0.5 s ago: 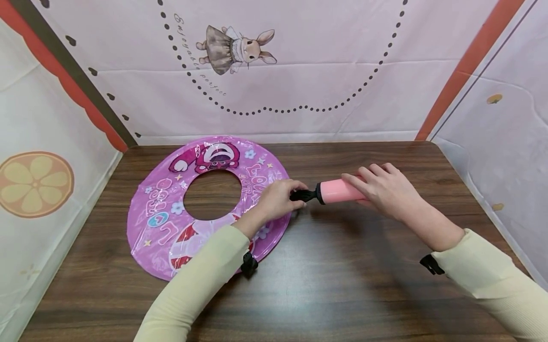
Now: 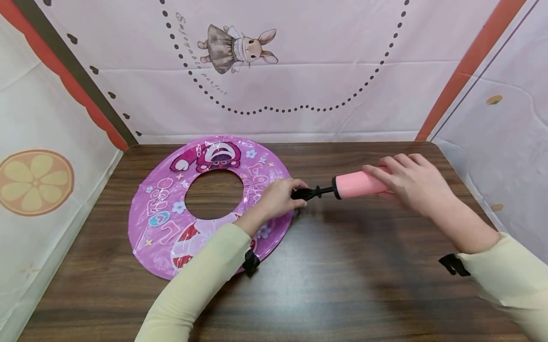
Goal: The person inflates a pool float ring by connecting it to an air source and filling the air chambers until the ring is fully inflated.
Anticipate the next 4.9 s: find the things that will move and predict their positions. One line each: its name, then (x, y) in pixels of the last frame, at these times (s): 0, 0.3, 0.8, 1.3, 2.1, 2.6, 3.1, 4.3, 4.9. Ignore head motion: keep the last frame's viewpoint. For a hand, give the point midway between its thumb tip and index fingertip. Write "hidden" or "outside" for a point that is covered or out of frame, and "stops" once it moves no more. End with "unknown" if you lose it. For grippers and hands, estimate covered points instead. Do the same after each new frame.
pink hand pump with black nozzle: (344, 186) (374, 176) (336, 189) (342, 187) (333, 189) (343, 187) (369, 182) (372, 183) (334, 191)
right hand: (373, 181) (409, 166) (359, 183) (369, 180) (353, 182) (369, 179) (395, 175) (409, 179) (353, 187)

